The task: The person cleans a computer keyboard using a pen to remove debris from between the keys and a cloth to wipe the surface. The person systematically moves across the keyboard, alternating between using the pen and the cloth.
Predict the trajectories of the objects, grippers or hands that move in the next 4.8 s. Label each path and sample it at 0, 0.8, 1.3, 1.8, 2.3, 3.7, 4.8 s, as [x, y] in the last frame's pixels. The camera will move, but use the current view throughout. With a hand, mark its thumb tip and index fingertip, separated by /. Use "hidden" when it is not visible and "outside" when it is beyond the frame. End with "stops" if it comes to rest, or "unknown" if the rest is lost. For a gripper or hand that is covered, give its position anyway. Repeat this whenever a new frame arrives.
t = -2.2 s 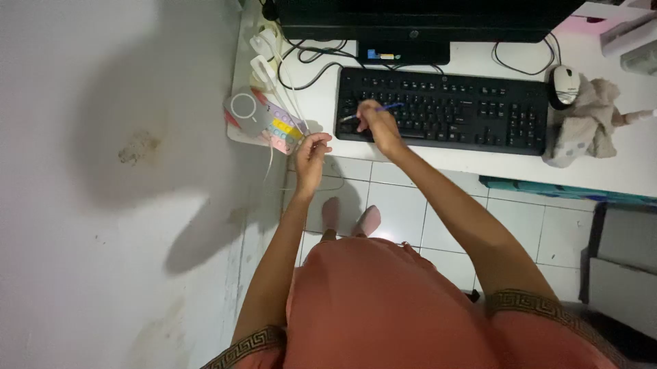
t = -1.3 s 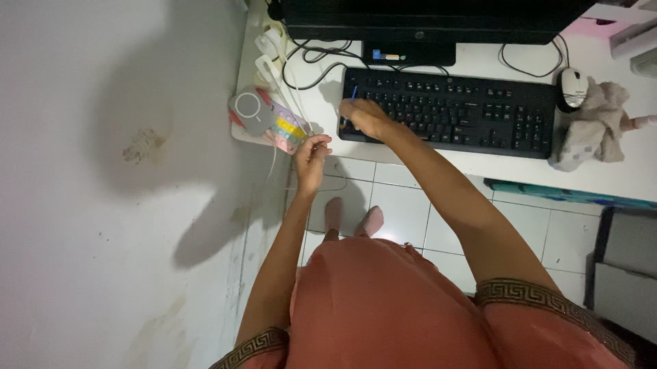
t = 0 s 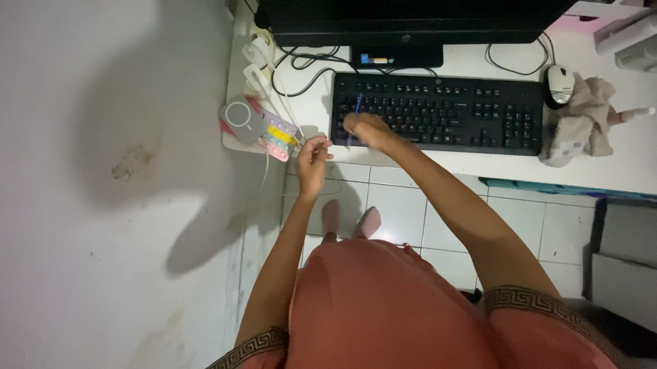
thin blue brush pen: [354, 119] [363, 127] [369, 126] [357, 131] [363, 127] [365, 125] [383, 115]
left hand: [323, 147]/[325, 138] [326, 149]/[327, 140] [327, 152]/[328, 141] [326, 153]/[327, 141] [325, 149]/[325, 140] [325, 153]/[324, 141] [350, 141]/[349, 128]
right hand: [350, 128]/[351, 136] [350, 128]/[351, 143] [359, 132]/[356, 136] [341, 133]/[346, 151] [350, 126]/[345, 135] [352, 126]/[347, 139] [371, 116]/[367, 126]

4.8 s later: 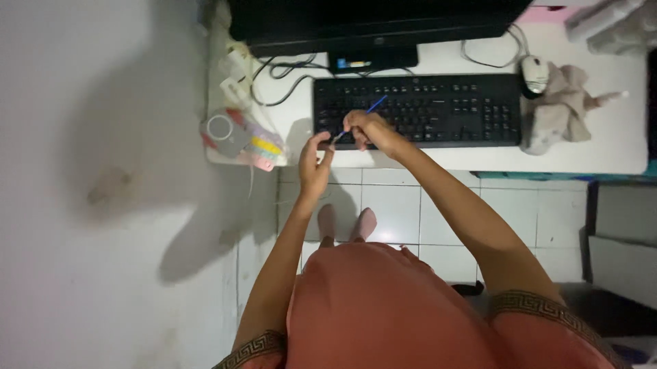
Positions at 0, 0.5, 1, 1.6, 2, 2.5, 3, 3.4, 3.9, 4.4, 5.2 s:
thin blue brush pen: [360, 118] [393, 108] [361, 95] [258, 112] [247, 114] [276, 99] [313, 91] [316, 86] [338, 83] [373, 87] [397, 93]
beige cleaning cloth: [557, 108] [557, 108] [557, 103] [308, 99] [324, 167] [316, 141] [467, 167] [376, 139] [455, 162] [426, 132] [521, 167]
left hand: [330, 147]/[328, 134] [386, 131]/[390, 137] [359, 121]/[365, 130] [264, 136]/[278, 144] [260, 143]/[268, 151] [286, 127]/[291, 143] [317, 119]/[326, 132] [321, 115]/[329, 128] [340, 111]/[348, 124] [370, 116]/[374, 128] [391, 120]/[393, 132]
right hand: [349, 121]/[346, 130] [528, 98]/[545, 91] [573, 108]/[601, 97] [313, 121]/[305, 95] [314, 184]/[305, 167] [319, 178]/[312, 160] [437, 163]/[461, 164] [357, 159]/[355, 140] [449, 170]/[459, 163] [411, 152]/[423, 140] [517, 168]/[541, 163]

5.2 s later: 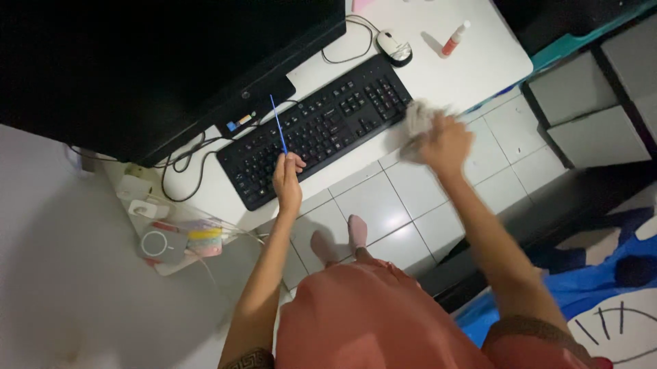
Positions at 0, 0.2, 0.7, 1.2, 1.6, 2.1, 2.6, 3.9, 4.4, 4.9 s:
thin blue brush pen: [280, 130] [283, 128] [268, 137] [277, 130] [233, 147] [172, 186] [172, 199] [374, 104] [429, 84] [378, 90]
beige cleaning cloth: [425, 127] [365, 151] [406, 110] [359, 137] [348, 126] [305, 148] [268, 160] [447, 76] stops
left hand: [290, 155]/[299, 163] [293, 153]/[302, 159] [280, 160]/[290, 161] [291, 155]/[299, 154] [254, 169]/[264, 165] [199, 206]/[210, 200] [193, 217]/[207, 207] [365, 137]/[369, 135] [388, 156]/[376, 167] [335, 123]/[327, 102]
right hand: [419, 132]/[435, 117] [365, 174]/[360, 154] [405, 100]/[420, 93] [365, 154]/[358, 138] [353, 135]/[351, 116] [298, 141]/[296, 126] [257, 174]/[246, 160] [367, 115]/[360, 123] [428, 77]/[420, 86] [382, 83]/[370, 89]

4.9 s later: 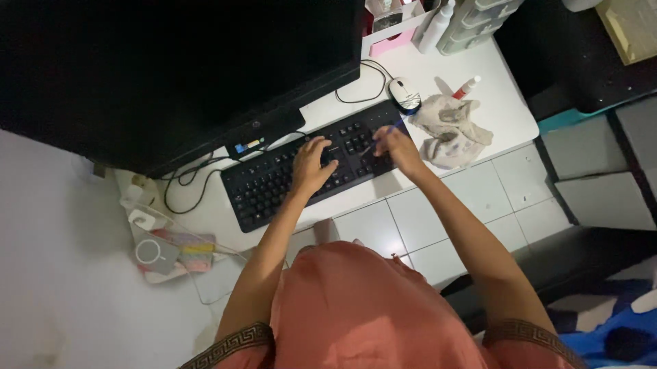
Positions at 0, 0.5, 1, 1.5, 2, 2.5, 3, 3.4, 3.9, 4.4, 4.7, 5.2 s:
thin blue brush pen: [381, 138] [348, 129] [344, 130] [354, 131] [373, 139] [384, 132] [395, 116] [389, 118] [392, 110] [372, 121] [369, 120] [382, 114]
left hand: [335, 163]/[331, 142] [323, 150]/[321, 133] [323, 154]/[319, 138] [320, 157]/[316, 142] [329, 157]/[324, 142] [334, 156]/[331, 141] [328, 156]/[325, 142] stops
right hand: [385, 133]/[374, 136] [341, 135]/[348, 141] [338, 138]/[341, 135] [346, 148]/[348, 141] [362, 144]/[362, 155] [371, 139]/[377, 146] [383, 114]/[375, 130] [379, 117]/[374, 131] [379, 128]/[377, 125] [362, 128]/[363, 134] [360, 139]/[363, 133] [372, 135]/[374, 129]

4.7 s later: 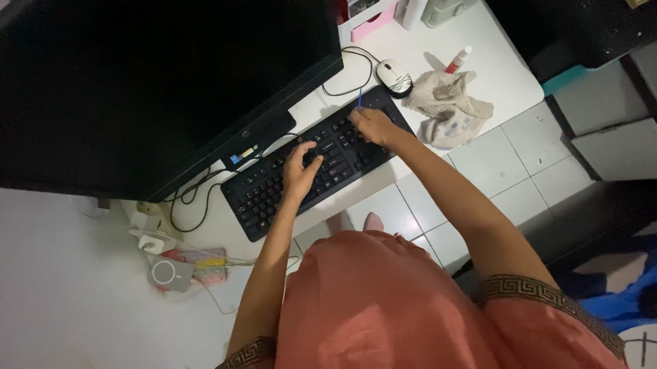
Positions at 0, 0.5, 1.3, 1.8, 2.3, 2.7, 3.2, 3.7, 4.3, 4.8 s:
thin blue brush pen: [359, 111] [374, 100] [349, 116] [361, 114] [371, 110] [372, 119] [383, 120] [382, 128] [374, 133] [390, 125]
left hand: [320, 158]/[314, 142] [319, 157]/[313, 143] [319, 158]/[314, 144] [324, 158]/[319, 144] [327, 158]/[323, 145] [327, 158]/[322, 145] [330, 158]/[327, 145] [334, 159]/[330, 145] [335, 160]/[331, 147] [339, 161]/[336, 146]
right hand: [353, 132]/[355, 125] [366, 124]/[367, 117] [343, 128]/[340, 119] [354, 119]/[353, 125] [359, 113]/[360, 126] [359, 120]/[359, 131] [379, 129]/[380, 129] [371, 132]/[371, 144] [367, 134]/[370, 141] [380, 126]/[384, 140]

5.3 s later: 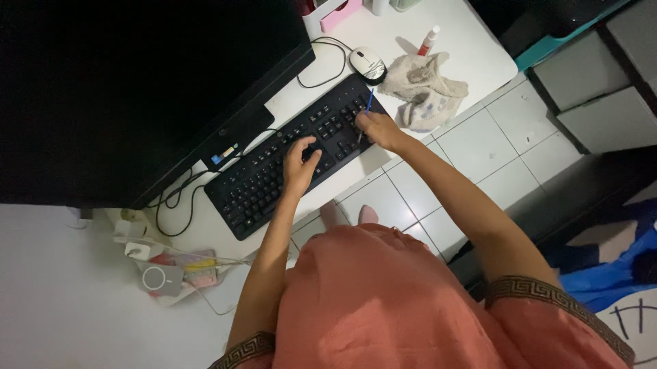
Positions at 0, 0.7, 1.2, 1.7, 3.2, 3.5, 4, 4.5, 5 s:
thin blue brush pen: [365, 116] [341, 118] [330, 127] [336, 124] [337, 138] [374, 131] [366, 174] [363, 174] [353, 178]
left hand: [319, 152]/[314, 138] [311, 152]/[307, 140] [311, 153]/[305, 141] [310, 154]/[306, 142] [311, 156]/[306, 143] [313, 153]/[309, 142] [321, 142]/[320, 132] [321, 142]/[321, 132] [325, 138]/[326, 130]
right hand: [357, 122]/[359, 130] [331, 121]/[337, 132] [322, 137]/[334, 140] [335, 141]/[337, 137] [336, 151]/[336, 150] [365, 133]/[364, 135] [355, 172]/[348, 170] [354, 172]/[353, 168] [344, 178]/[345, 174]

